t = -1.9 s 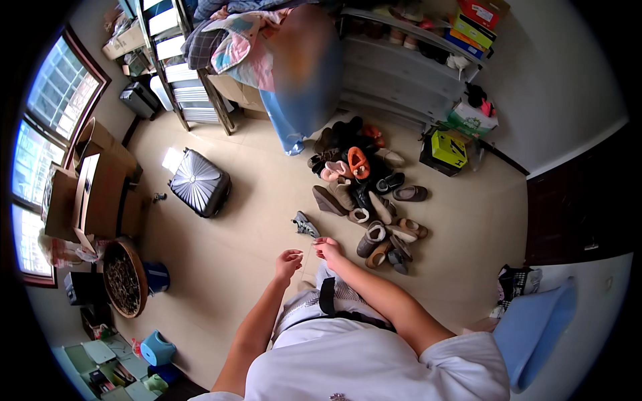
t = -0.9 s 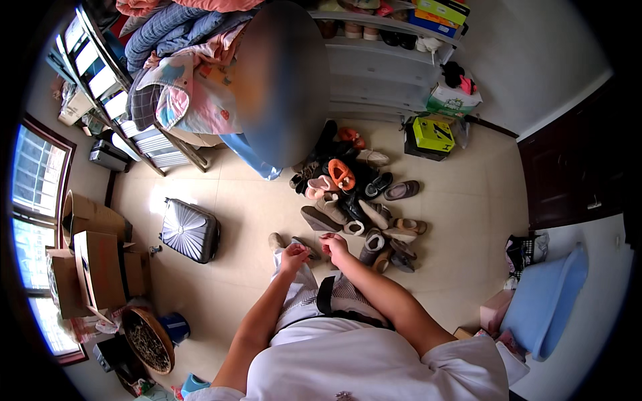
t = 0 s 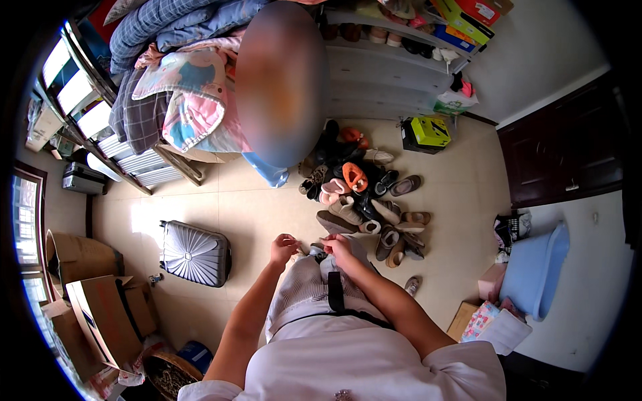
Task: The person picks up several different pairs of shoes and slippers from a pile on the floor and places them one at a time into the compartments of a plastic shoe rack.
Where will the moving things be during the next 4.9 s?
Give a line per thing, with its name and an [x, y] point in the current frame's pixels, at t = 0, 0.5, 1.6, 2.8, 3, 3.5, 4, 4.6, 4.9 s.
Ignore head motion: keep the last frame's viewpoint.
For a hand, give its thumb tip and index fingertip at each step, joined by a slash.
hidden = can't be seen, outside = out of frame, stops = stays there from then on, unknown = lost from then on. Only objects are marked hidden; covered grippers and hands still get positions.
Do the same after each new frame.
left hand: [299, 243]/[295, 240] [296, 242]/[293, 241] [297, 245]/[296, 241] [325, 188]/[326, 187] [330, 183]/[331, 183] [331, 166]/[330, 164] [330, 158]/[329, 156] [342, 111]/[340, 107] [348, 80]/[345, 77]
right hand: [321, 241]/[325, 239] [315, 240]/[320, 238] [314, 240]/[316, 236] [337, 196]/[341, 193] [341, 193]/[344, 192] [343, 178]/[347, 179] [335, 158]/[339, 158] [350, 115]/[348, 114] [371, 80]/[365, 78]

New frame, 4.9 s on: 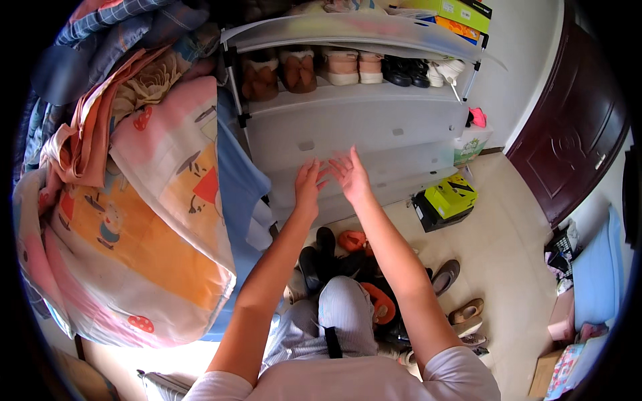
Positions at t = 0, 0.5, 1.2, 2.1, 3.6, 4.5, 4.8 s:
translucent plastic rack flap: [356, 122] [353, 102] [358, 96] [350, 75] hidden hidden hidden
left hand: [313, 162]/[309, 160] [306, 112]/[309, 102] [322, 120]/[308, 103] [311, 122]/[298, 100] [322, 280]/[325, 264] [317, 295]/[321, 285] [317, 291]/[317, 288]
right hand: [352, 149]/[342, 150] [361, 100]/[353, 99] [341, 116]/[346, 103] [351, 108]/[354, 78] [323, 283]/[324, 263] [318, 298]/[324, 283] [322, 297]/[329, 283]

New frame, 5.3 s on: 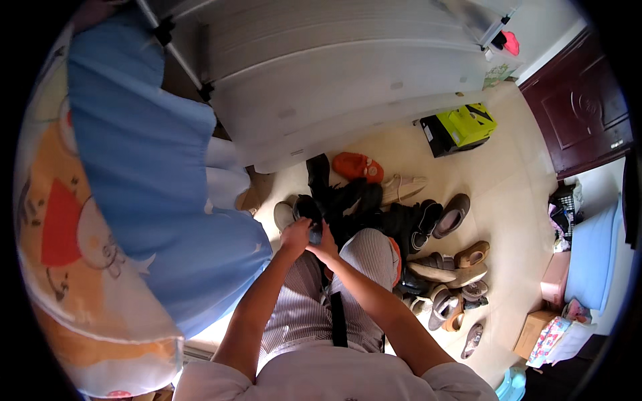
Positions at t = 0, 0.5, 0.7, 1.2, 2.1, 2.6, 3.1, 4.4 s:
black ankle boot: [309, 216] [323, 209] [331, 206] [342, 155] [235, 45] [230, 31] [236, 30] [214, 40]
left hand: [307, 228]/[310, 222] [329, 249]/[332, 239] [338, 261]/[344, 251] [352, 265]/[367, 250] [255, 60]/[243, 49] [290, 61]/[245, 29] [294, 63]/[267, 23] [263, 77]/[242, 57]
right hand: [303, 244]/[325, 218] [316, 245]/[337, 224] [326, 245]/[347, 224] [350, 205]/[355, 181] [256, 97]/[271, 65] [243, 78]/[270, 43] [236, 85]/[264, 47] [215, 66]/[243, 37]

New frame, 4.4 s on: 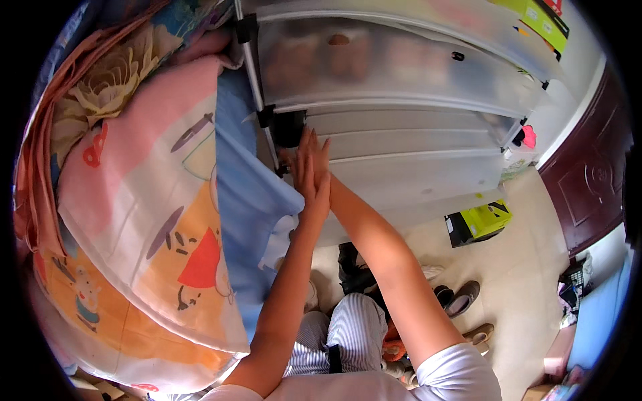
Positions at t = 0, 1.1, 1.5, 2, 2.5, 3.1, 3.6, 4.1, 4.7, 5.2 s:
black ankle boot: [348, 259] [348, 259] [348, 259] [348, 259] [352, 254] [340, 265] [343, 282] [357, 312] [390, 297] [370, 225]
left hand: [325, 174]/[311, 152] [355, 294]/[344, 272] [346, 296]/[344, 290] [331, 301]/[333, 292] [328, 312]/[331, 305] [337, 298]/[316, 273] [336, 300]/[317, 279] [341, 312]/[333, 303] [374, 303]/[350, 284] [378, 247]/[338, 230]
right hand: [283, 149]/[309, 128] [345, 271]/[346, 253] [344, 291]/[348, 276] [337, 291]/[334, 280] [347, 280]/[346, 277] [345, 271]/[338, 264] [342, 291]/[332, 284] [340, 307]/[334, 294] [354, 315]/[385, 293] [348, 261]/[383, 228]

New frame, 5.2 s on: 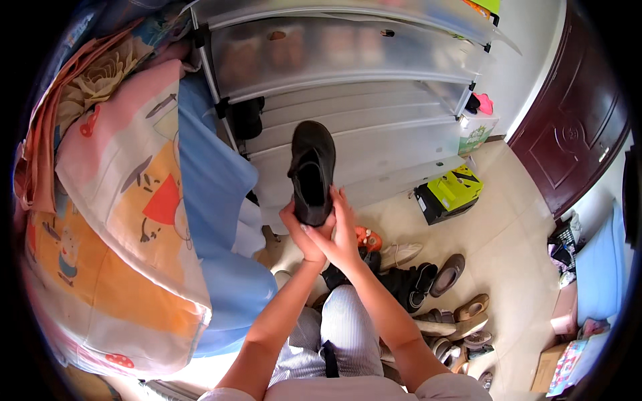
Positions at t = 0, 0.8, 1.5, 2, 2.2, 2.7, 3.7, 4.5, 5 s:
black ankle boot: [312, 172] [282, 122] [291, 113] [281, 115] [279, 115] [284, 109] stops
left hand: [337, 212]/[298, 203] [292, 148]/[276, 139] [298, 135]/[280, 121] [298, 145]/[277, 129] [303, 153]/[285, 133] [293, 165]/[285, 144] [340, 302]/[345, 295] [357, 325]/[361, 315] [347, 315]/[351, 310]
right hand: [310, 228]/[337, 191] [288, 149]/[304, 125] [294, 132]/[308, 114] [283, 122]/[295, 105] [284, 118]/[295, 101] [298, 157]/[300, 141] [346, 306]/[345, 300] [361, 323]/[361, 320] [352, 319]/[353, 317]

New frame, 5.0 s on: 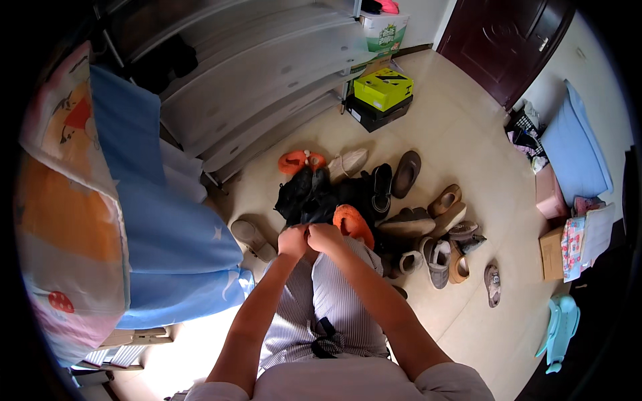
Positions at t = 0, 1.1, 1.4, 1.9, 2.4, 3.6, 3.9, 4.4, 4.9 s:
black lace-up shoe: [317, 213] [317, 213] [319, 209] [298, 177] [270, 130] [236, 40] [235, 35] [235, 38] [233, 31]
left hand: [307, 233]/[310, 227] [308, 230]/[311, 229] [307, 227]/[307, 228] [297, 199]/[296, 195] [286, 162]/[283, 154] [247, 70]/[236, 54] [245, 66]/[227, 52] [249, 85]/[228, 61] [249, 95]/[233, 68]
right hand: [311, 234]/[313, 234] [314, 239]/[316, 234] [312, 229]/[313, 229] [298, 212]/[307, 185] [264, 191]/[289, 161] [244, 64]/[255, 38] [240, 55]/[253, 28] [234, 55]/[252, 30] [247, 83]/[250, 65]

